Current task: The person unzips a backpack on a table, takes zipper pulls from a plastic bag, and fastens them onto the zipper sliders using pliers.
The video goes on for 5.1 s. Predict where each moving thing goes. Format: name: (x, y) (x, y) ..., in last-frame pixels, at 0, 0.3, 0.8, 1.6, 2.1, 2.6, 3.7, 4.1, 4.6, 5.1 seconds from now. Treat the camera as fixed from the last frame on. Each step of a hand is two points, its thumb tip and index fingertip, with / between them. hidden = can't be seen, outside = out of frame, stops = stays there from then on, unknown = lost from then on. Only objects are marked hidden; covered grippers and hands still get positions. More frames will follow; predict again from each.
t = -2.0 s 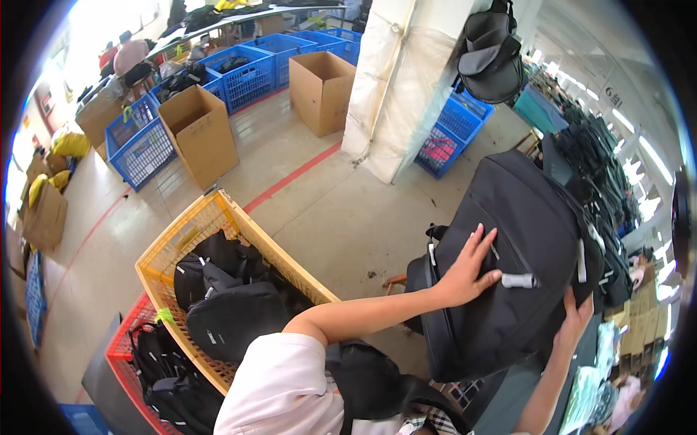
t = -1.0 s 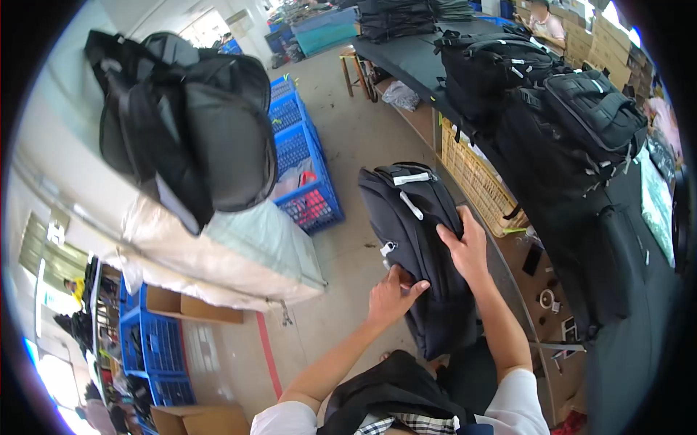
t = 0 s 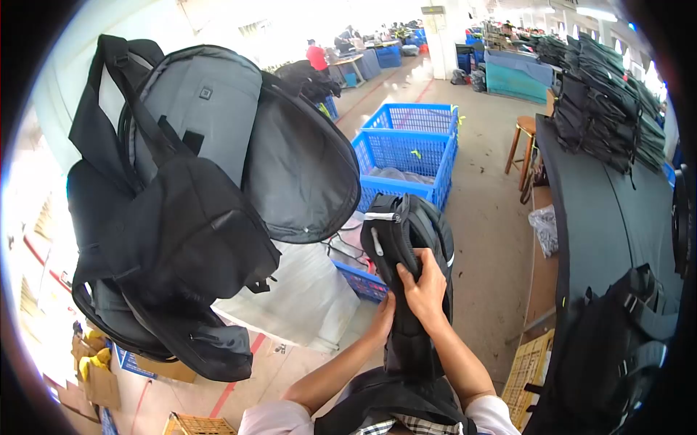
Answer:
black backpack with white zipper pulls: (412, 277) (429, 282) (477, 285) (456, 166) (437, 148) (417, 145) (416, 151) (419, 150) (435, 135) (454, 122)
left hand: (388, 291)/(398, 286) (406, 289)/(400, 280) (466, 274)/(461, 273) (459, 190)/(453, 186) (440, 144)/(427, 150) (410, 144)/(407, 148) (428, 159)/(413, 168) (426, 159)/(421, 167) (434, 137)/(430, 142) (446, 122)/(440, 125)
right hand: (401, 265)/(414, 255) (415, 267)/(426, 256) (489, 258)/(495, 253) (463, 147)/(464, 145) (436, 133)/(437, 134) (418, 134)/(418, 131) (433, 157)/(432, 154) (432, 153)/(434, 156) (440, 135)/(441, 144) (458, 126)/(460, 133)

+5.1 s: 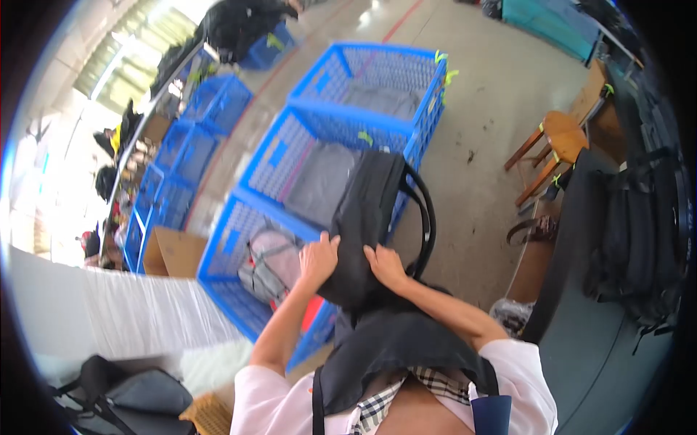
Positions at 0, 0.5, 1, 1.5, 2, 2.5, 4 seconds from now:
black backpack with white zipper pulls: (365, 226) (349, 161) (301, 120) (351, 172) (328, 136) (343, 143) (364, 184)
left hand: (337, 239)/(325, 243) (293, 156)/(285, 164) (260, 123)/(253, 129) (272, 153)/(264, 155) (271, 163)/(270, 160) (305, 208)/(308, 209) (349, 249)/(350, 247)
right hand: (366, 249)/(372, 253) (417, 187)/(413, 186) (438, 190)/(435, 192) (370, 77)/(377, 93) (307, 88)/(302, 72) (319, 125)/(307, 120) (352, 198)/(349, 193)

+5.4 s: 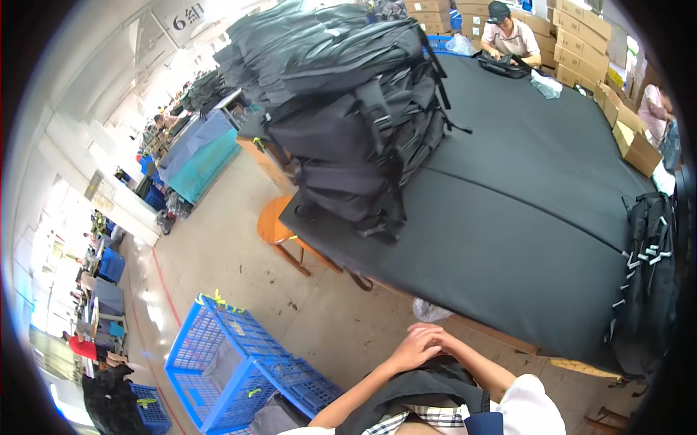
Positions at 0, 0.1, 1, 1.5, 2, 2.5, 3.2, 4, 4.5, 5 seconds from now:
black backpack with bare zipper sliders: (354, 60) (354, 60) (351, 49) (361, 42) (488, 151) (540, 193) (540, 204) (512, 221) (520, 223) (513, 229)
left hand: (437, 347)/(440, 336) (437, 327)/(440, 315) (296, 58)/(285, 70) (320, 4)/(311, 5) (505, 202)/(475, 171) (544, 291)/(566, 263) (558, 106)/(559, 90) (535, 119)/(529, 123) (539, 130)/(540, 119) (538, 128)/(536, 122)
right hand: (419, 341)/(409, 332) (423, 318)/(418, 308) (379, 108)/(372, 91) (368, 141)/(364, 117) (552, 203)/(548, 197) (559, 209)/(556, 181) (556, 226)/(550, 195) (549, 139)/(548, 129) (552, 150)/(553, 146) (540, 195)/(545, 177)

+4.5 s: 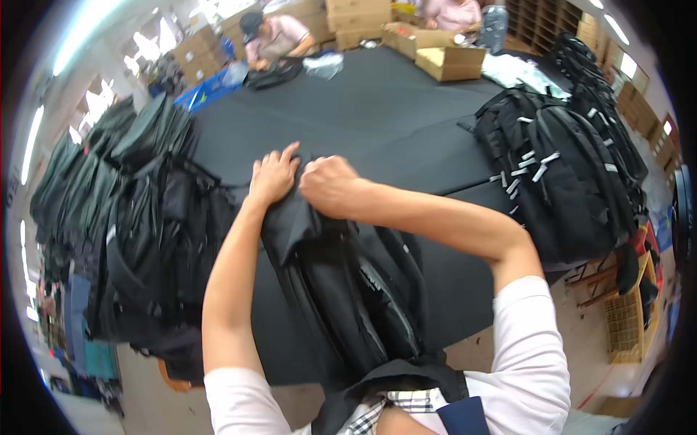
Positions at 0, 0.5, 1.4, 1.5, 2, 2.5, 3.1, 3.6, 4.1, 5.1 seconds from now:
black backpack with bare zipper sliders: (340, 277) (343, 276) (339, 273) (339, 273) (330, 278) (320, 283) (319, 287) (318, 281) (317, 286) (256, 329)
left hand: (296, 163)/(294, 145) (293, 164)/(291, 152) (293, 162)/(291, 150) (293, 164)/(291, 152) (283, 168)/(282, 158) (278, 168)/(277, 158) (262, 167)/(261, 150) (289, 375)/(269, 330) (303, 386)/(250, 357) (200, 394)/(179, 375)
right hand: (316, 190)/(316, 182) (319, 281)/(311, 260) (331, 240)/(338, 234) (327, 247)/(336, 240) (373, 289)/(364, 275) (354, 307)/(349, 300) (391, 304)/(394, 285) (385, 314)/(383, 287) (407, 373)/(411, 352) (359, 433)/(360, 421)

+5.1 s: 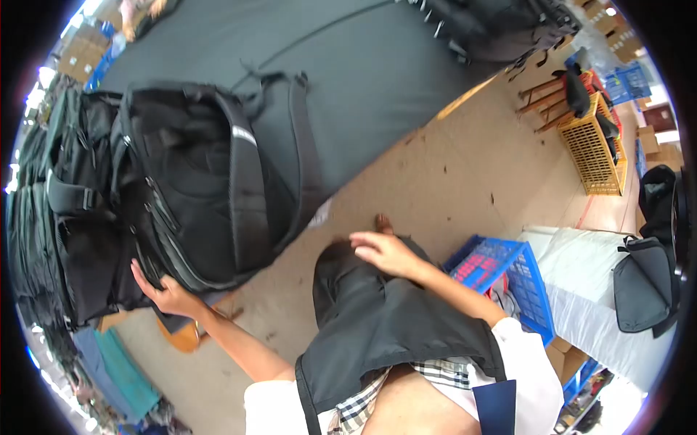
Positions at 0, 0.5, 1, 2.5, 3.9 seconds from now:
clear plastic bag of zipper pulls: (320, 214) (320, 214) (320, 214) (329, 221) (441, 76)
left hand: (163, 283)/(132, 266) (326, 280)/(294, 278) (359, 324)/(346, 323) (323, 278)/(319, 278) (376, 92)/(365, 65)
right hand: (357, 253)/(352, 238) (384, 213)/(381, 211) unknown

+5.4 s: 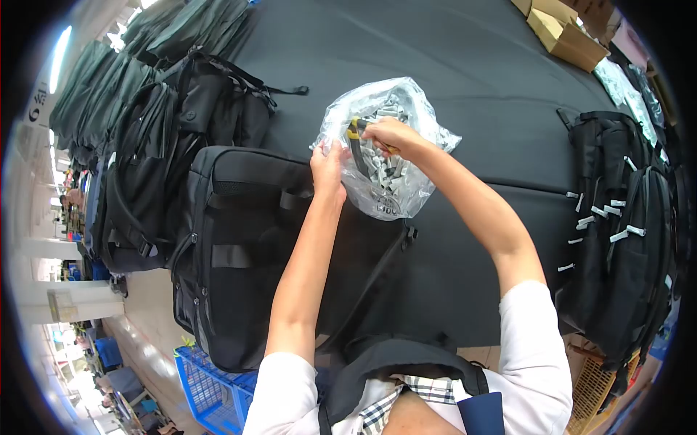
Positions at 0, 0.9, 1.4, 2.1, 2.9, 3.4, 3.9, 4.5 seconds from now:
yellow and black pliers: (362, 139) (405, 114) (465, 154) (464, 217) stops
left hand: (342, 141)/(332, 137) (356, 137)/(355, 104) (373, 165)/(369, 141) (382, 226)/(377, 201) (203, 351)/(181, 336) (223, 357)/(203, 329) (229, 346)/(208, 327) (234, 346)/(213, 327)
right hand: (364, 135)/(372, 143) (426, 156)/(415, 141) (480, 201)/(470, 185) (439, 222)/(451, 200) (366, 154)/(373, 143) (374, 144)/(366, 136) stops

